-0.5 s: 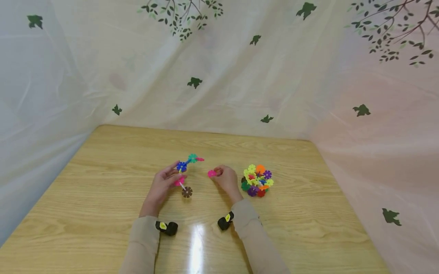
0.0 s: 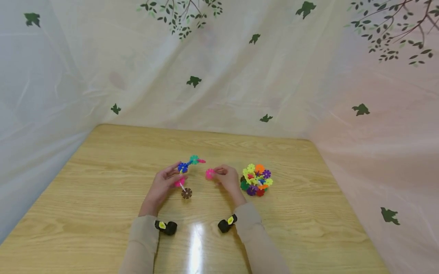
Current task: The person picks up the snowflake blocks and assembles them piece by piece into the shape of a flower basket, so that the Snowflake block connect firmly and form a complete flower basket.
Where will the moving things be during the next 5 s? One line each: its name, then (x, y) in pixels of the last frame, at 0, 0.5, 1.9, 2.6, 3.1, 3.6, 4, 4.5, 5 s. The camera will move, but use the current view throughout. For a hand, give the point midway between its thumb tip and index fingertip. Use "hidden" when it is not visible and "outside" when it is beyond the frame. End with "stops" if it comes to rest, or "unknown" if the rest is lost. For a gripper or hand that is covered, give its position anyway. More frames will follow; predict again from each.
curved chain of snowflake blocks: (183, 167) (186, 170) (187, 173) (188, 174) (187, 174) (187, 176) (188, 182) (186, 191) (187, 199)
pink snowflake block: (211, 174) (212, 171) (213, 174) (214, 176) (213, 178) (213, 180) (214, 182) (212, 183) (210, 185)
left hand: (183, 168) (186, 171) (186, 174) (187, 175) (187, 175) (188, 176) (191, 179) (193, 182) (195, 185)

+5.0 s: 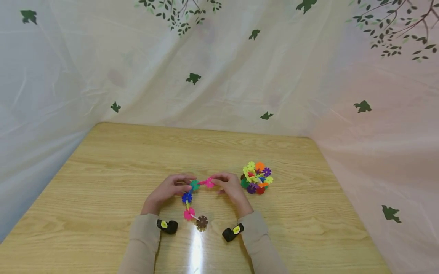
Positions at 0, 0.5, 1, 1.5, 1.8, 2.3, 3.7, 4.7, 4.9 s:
curved chain of snowflake blocks: (187, 197) (189, 201) (188, 201) (188, 202) (184, 189) (192, 170) (256, 149) (263, 155) (256, 156)
pink snowflake block: (210, 183) (210, 184) (210, 185) (209, 186) (209, 184) (218, 177) (274, 166) (276, 173) (269, 175)
left hand: (195, 183) (200, 187) (200, 189) (200, 189) (196, 177) (182, 175) (237, 164) (242, 169) (235, 170)
right hand: (212, 178) (212, 178) (212, 181) (211, 181) (211, 180) (221, 176) (278, 167) (278, 174) (272, 175)

